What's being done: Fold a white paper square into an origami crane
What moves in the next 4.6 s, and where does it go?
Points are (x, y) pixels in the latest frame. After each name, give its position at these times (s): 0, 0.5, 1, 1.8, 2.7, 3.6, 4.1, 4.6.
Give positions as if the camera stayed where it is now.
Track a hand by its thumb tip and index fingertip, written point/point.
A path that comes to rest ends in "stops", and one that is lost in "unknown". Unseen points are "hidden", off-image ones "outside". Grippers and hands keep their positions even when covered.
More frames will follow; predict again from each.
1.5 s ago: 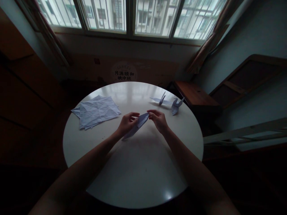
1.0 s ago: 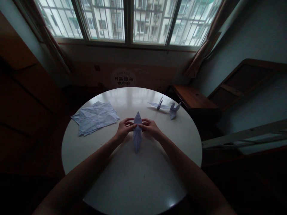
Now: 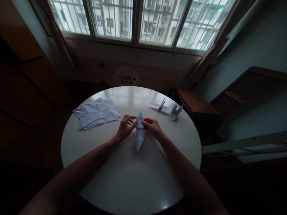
partly folded white paper crane: (139, 130) (139, 128) (136, 129) (142, 128) (137, 120) (138, 117) (137, 120) (137, 123)
left hand: (138, 122)/(137, 118) (140, 122)/(139, 122) (137, 122)/(133, 117) (140, 130)/(141, 125) (137, 124)/(136, 120) (138, 123)/(133, 118) (137, 122)/(136, 118) (137, 122)/(136, 116)
right hand: (141, 122)/(141, 121) (140, 121)/(139, 119) (139, 123)/(138, 121) (144, 121)/(143, 118) (139, 125)/(139, 121) (138, 124)/(142, 118) (138, 124)/(139, 123) (139, 123)/(138, 127)

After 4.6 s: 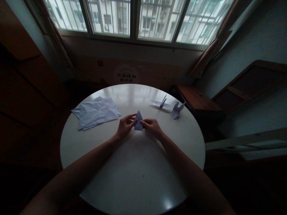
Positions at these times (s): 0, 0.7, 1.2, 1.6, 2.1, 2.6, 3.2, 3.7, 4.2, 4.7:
partly folded white paper crane: (139, 121) (139, 125) (138, 128) (138, 127) (139, 125) (140, 120) (140, 121) (141, 118) (140, 121) (143, 122)
left hand: (139, 120)/(137, 115) (140, 122)/(140, 118) (142, 124)/(141, 121) (141, 122)/(142, 121) (141, 122)/(139, 116) (138, 118)/(137, 119) (139, 119)/(138, 120) (139, 120)/(136, 122) (137, 118)/(137, 119) (140, 123)/(140, 123)
right hand: (140, 121)/(140, 126) (141, 120)/(141, 124) (142, 119)/(143, 122) (142, 120)/(142, 121) (143, 118)/(144, 119) (146, 115)/(147, 117) (145, 117)/(145, 119) (148, 114)/(148, 117) (145, 117)/(146, 119) (146, 116)/(147, 117)

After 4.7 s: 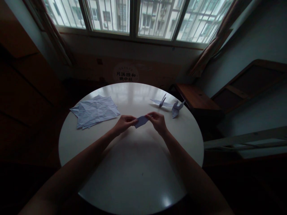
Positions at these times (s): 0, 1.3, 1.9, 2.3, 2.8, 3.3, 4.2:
partly folded white paper crane: (142, 121) (138, 116) (138, 116) (139, 120) (138, 120) (140, 116) (138, 122)
left hand: (139, 122)/(139, 122) (138, 118)/(133, 122) (140, 120)/(138, 125) (139, 119)/(138, 125) (137, 118)/(136, 124) (140, 120)/(138, 125) (138, 118)/(133, 124)
right hand: (145, 115)/(146, 116) (139, 120)/(140, 127) (140, 119)/(141, 127) (140, 120)/(143, 127) (137, 126)/(140, 132) (139, 122)/(140, 129) (140, 121)/(144, 127)

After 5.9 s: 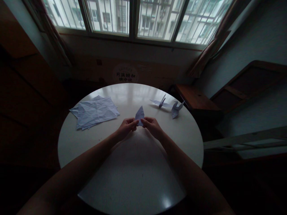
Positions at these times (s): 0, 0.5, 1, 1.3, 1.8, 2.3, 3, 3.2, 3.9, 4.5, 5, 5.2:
left hand: (139, 121)/(136, 126) (142, 125)/(140, 128) (143, 126)/(140, 129) (143, 127)/(140, 129) (138, 117)/(139, 121) (141, 122)/(139, 123) (141, 124)/(139, 123) (140, 123)/(138, 118) (138, 120)/(133, 113) (140, 122)/(137, 115) (139, 122)/(136, 121) (139, 123)/(137, 122)
right hand: (141, 120)/(142, 125) (141, 119)/(142, 124) (143, 118)/(145, 123) (142, 119)/(144, 123) (146, 115)/(146, 119) (142, 118)/(144, 116) (139, 121)/(141, 121) (141, 120)/(142, 120) (139, 122)/(142, 115) (140, 121)/(143, 113) (141, 122)/(140, 121) (141, 123)/(140, 122)

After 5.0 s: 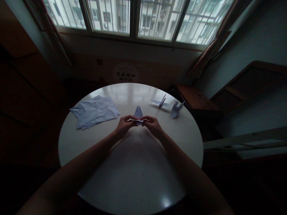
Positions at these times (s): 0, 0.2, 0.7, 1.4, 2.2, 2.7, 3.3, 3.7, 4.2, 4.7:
left hand: (139, 122)/(137, 120) (139, 122)/(137, 122) (140, 122)/(139, 118) (141, 122)/(138, 117) (141, 121)/(137, 112) (140, 121)/(138, 117) (141, 121)/(138, 118) (141, 121)/(136, 114) (142, 122)/(139, 121) (141, 121)/(139, 117)
right hand: (141, 122)/(140, 120) (141, 122)/(140, 122) (141, 120)/(142, 118) (140, 123)/(143, 115) (140, 121)/(140, 112) (140, 121)/(139, 118) (139, 121)/(142, 125) stops

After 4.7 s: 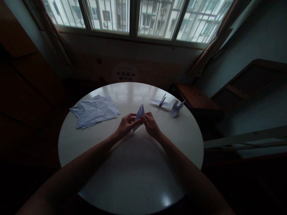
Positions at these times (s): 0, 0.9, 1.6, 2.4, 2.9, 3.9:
left hand: (141, 121)/(139, 117) (140, 120)/(136, 112) (137, 119)/(137, 121) (140, 121)/(140, 122) (141, 121)/(140, 121) (141, 121)/(137, 124)
right hand: (142, 117)/(141, 123) (141, 118)/(143, 113) (142, 121)/(141, 121) (140, 120)/(142, 113) (140, 120)/(141, 122) (140, 119)/(143, 124)

